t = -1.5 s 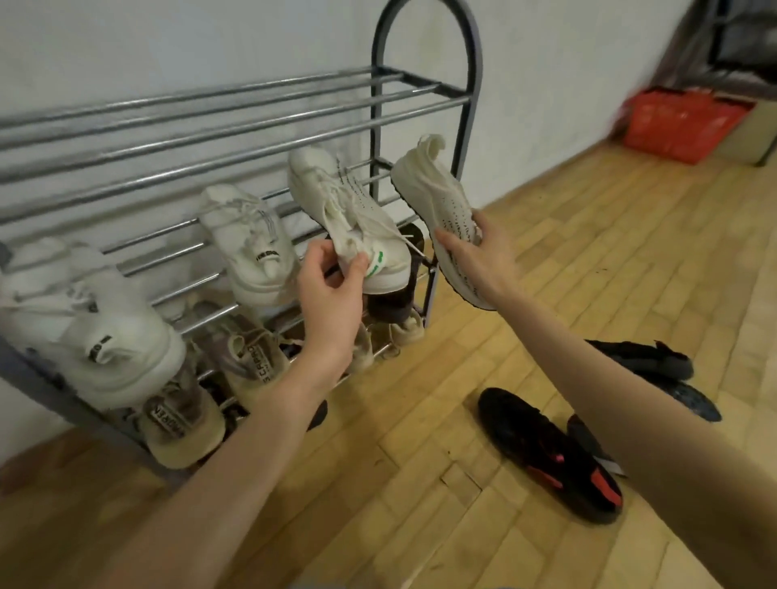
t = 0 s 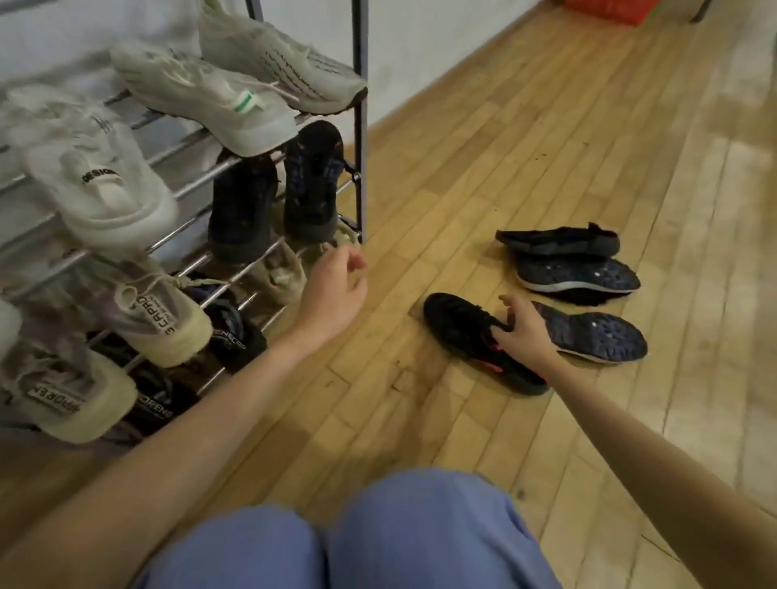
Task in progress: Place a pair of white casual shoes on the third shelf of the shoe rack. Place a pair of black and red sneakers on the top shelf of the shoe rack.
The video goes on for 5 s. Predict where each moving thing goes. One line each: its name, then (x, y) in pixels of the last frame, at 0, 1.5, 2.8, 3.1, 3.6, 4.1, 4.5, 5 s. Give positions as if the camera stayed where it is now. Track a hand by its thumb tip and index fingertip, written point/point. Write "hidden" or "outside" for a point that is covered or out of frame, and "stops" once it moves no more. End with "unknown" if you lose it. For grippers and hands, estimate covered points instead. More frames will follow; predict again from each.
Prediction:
black and red sneaker: (481, 340) (413, 295) (411, 290) (370, 208) outside outside outside outside
black and red sneaker: (559, 240) (559, 240) (528, 251) (498, 140) outside outside outside outside
left hand: (366, 274)/(367, 260) (402, 314)/(404, 306) (380, 268)/(377, 256) (338, 174)/(339, 170) outside outside outside outside
right hand: (491, 329)/(499, 300) (490, 282)/(505, 259) (540, 261)/(547, 249) (523, 191)/(533, 165) outside outside outside (364, 76)/outside

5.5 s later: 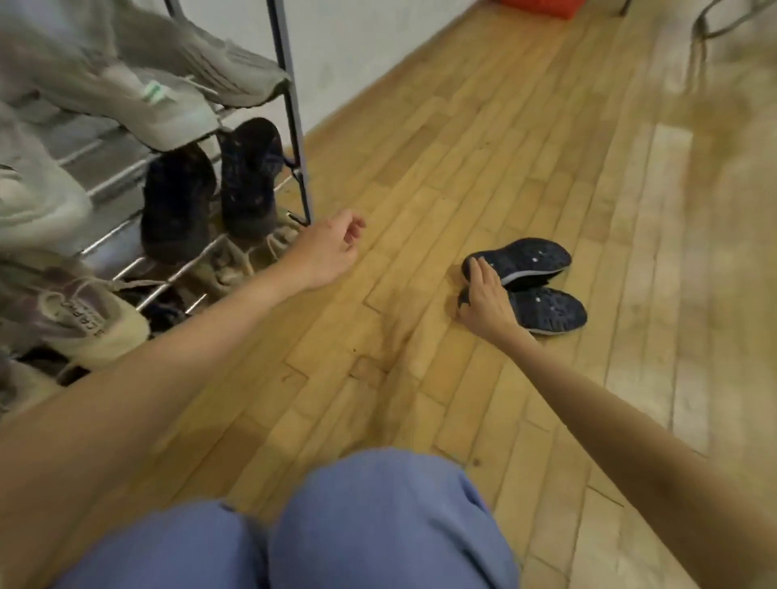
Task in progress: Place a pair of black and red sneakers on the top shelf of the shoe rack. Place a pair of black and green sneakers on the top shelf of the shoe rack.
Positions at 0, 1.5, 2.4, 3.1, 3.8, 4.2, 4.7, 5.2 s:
black and green sneaker with white sole: (520, 262) (502, 271) (373, 235) outside hidden hidden hidden hidden
black and green sneaker with white sole: (534, 311) (540, 328) (435, 253) outside outside outside hidden hidden
left hand: (355, 241)/(361, 227) (470, 295)/(456, 272) (269, 281)/(280, 281) outside/(46, 128) unknown
right hand: (465, 302)/(477, 259) (500, 322)/(544, 317) (456, 297)/(432, 264) (305, 174)/(287, 63) outside outside unknown

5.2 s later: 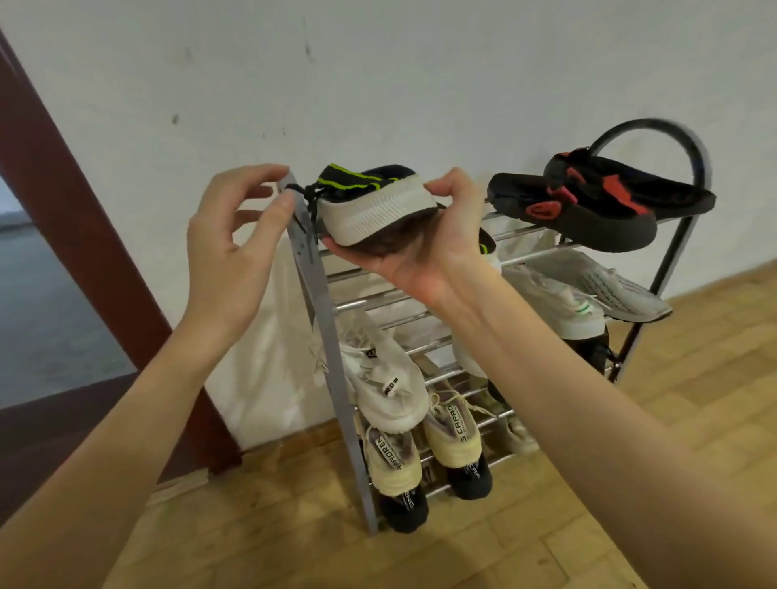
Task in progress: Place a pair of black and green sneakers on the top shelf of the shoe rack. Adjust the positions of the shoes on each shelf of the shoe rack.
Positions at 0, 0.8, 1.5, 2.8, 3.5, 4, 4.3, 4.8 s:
black and red sneaker: (571, 210) (571, 210) (571, 210) (604, 210) (623, 200) stops
black and red sneaker: (637, 186) (637, 186) (637, 186) (637, 186) (638, 149) (579, 151) (574, 129) (633, 100)
black and green sneaker with white sole: (483, 245) (483, 245) (453, 240) (451, 219) stops
black and green sneaker with white sole: (374, 204) (400, 271) (409, 268) (488, 211) stops
left hand: (287, 193)/(290, 172) (373, 288)/(369, 257) (397, 308)/(394, 269) (626, 248)/(616, 195) (592, 155)/(570, 142) (508, 66)/(516, 126) (504, 104)/(529, 131) (598, 96)/(612, 128)
right hand: (408, 182)/(361, 178) (442, 275)/(423, 297) (462, 275)/(467, 232) (681, 250)/(704, 225) (699, 178)/(685, 177) (706, 124)/(699, 139) (723, 77)/(670, 113) (668, 109)/(658, 105)

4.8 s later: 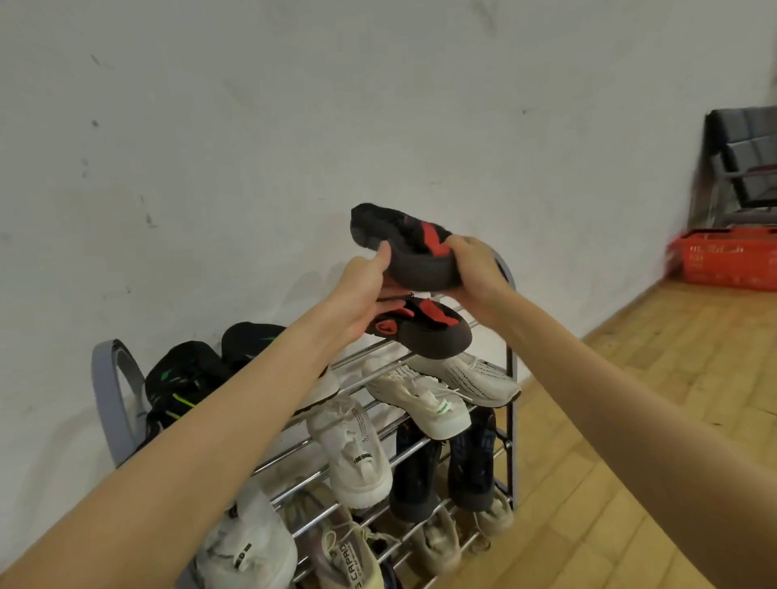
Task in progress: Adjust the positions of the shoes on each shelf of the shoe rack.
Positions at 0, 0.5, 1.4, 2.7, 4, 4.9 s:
white knit shoe with green heel tab: (419, 398) (419, 398) (419, 398) (419, 398) (419, 398) (401, 418)
white knit shoe with green heel tab: (470, 378) (470, 378) (470, 378) (463, 373) (399, 446) (462, 362)
black and red sneaker: (421, 327) (417, 320) (415, 318) (425, 310) stops
black and red sneaker: (407, 247) (464, 282) (457, 290) (476, 298) stops
left hand: (382, 245)/(405, 263) (428, 326)/(432, 316) (450, 347)/(432, 323) (430, 418)/(437, 405) (349, 485)/(377, 478) (403, 432)/(406, 432)
right hand: (437, 248)/(429, 246) (493, 283)/(490, 280) (475, 309)/(481, 285) (507, 391)/(502, 391) (473, 398)/(474, 379) (471, 385)/(480, 374)

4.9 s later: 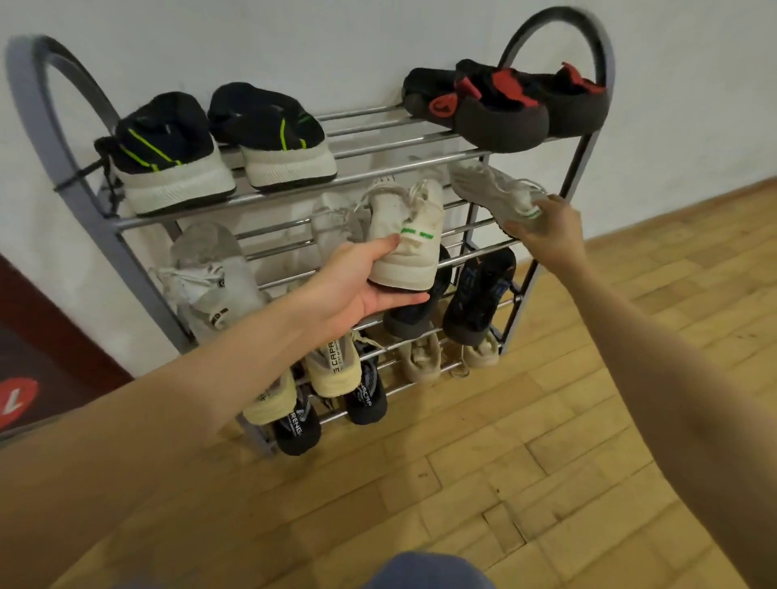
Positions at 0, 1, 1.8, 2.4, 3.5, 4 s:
white knit shoe with green heel tab: (406, 233) (457, 206) (468, 212) stops
white knit shoe with green heel tab: (500, 197) (516, 206) (532, 210) stops
white sneaker with black lettering: (336, 221) (336, 221) (336, 221) (321, 253) (287, 257) (301, 262)
left hand: (402, 246)/(408, 250) (480, 219)/(475, 239) (295, 295)/(294, 280) (233, 360)/(240, 307) (227, 357)/(225, 320) (282, 410)/(290, 386)
right hand: (501, 225)/(516, 217) (529, 230)/(534, 207) (375, 308)/(378, 281) (317, 284)/(345, 262) (281, 296)/(313, 248) (368, 376)/(376, 350)

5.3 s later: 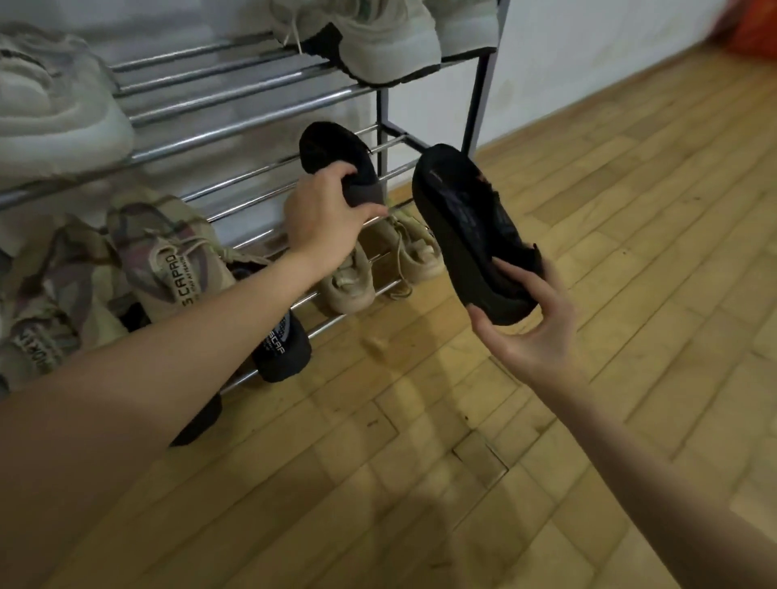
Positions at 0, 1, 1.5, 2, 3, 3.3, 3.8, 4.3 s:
black shoe with dark thick sole: (341, 164) (407, 146) (410, 165) stops
black shoe with dark thick sole: (476, 233) (543, 281) (395, 227) (345, 159) (351, 175) stops
small beige lace-up shoe: (346, 277) (346, 277) (346, 277) (346, 277) (334, 262) (330, 258) (334, 258) (340, 253)
small beige lace-up shoe: (413, 247) (413, 247) (413, 247) (413, 247) (413, 247) (404, 246) (401, 230) (398, 229)
left hand: (389, 200)/(357, 161) (430, 184)/(430, 133) (282, 194)/(274, 170) (294, 203)/(287, 169) (378, 225)/(363, 186) (360, 307)/(352, 278) (364, 304)/(353, 267) (375, 289)/(369, 272)
right hand: (470, 305)/(492, 260) (524, 352)/(547, 305) (407, 315)/(418, 268) (369, 215)/(365, 180) (453, 230)/(459, 176) (403, 287)/(412, 246) (414, 259)/(416, 232) (417, 262)/(425, 234)

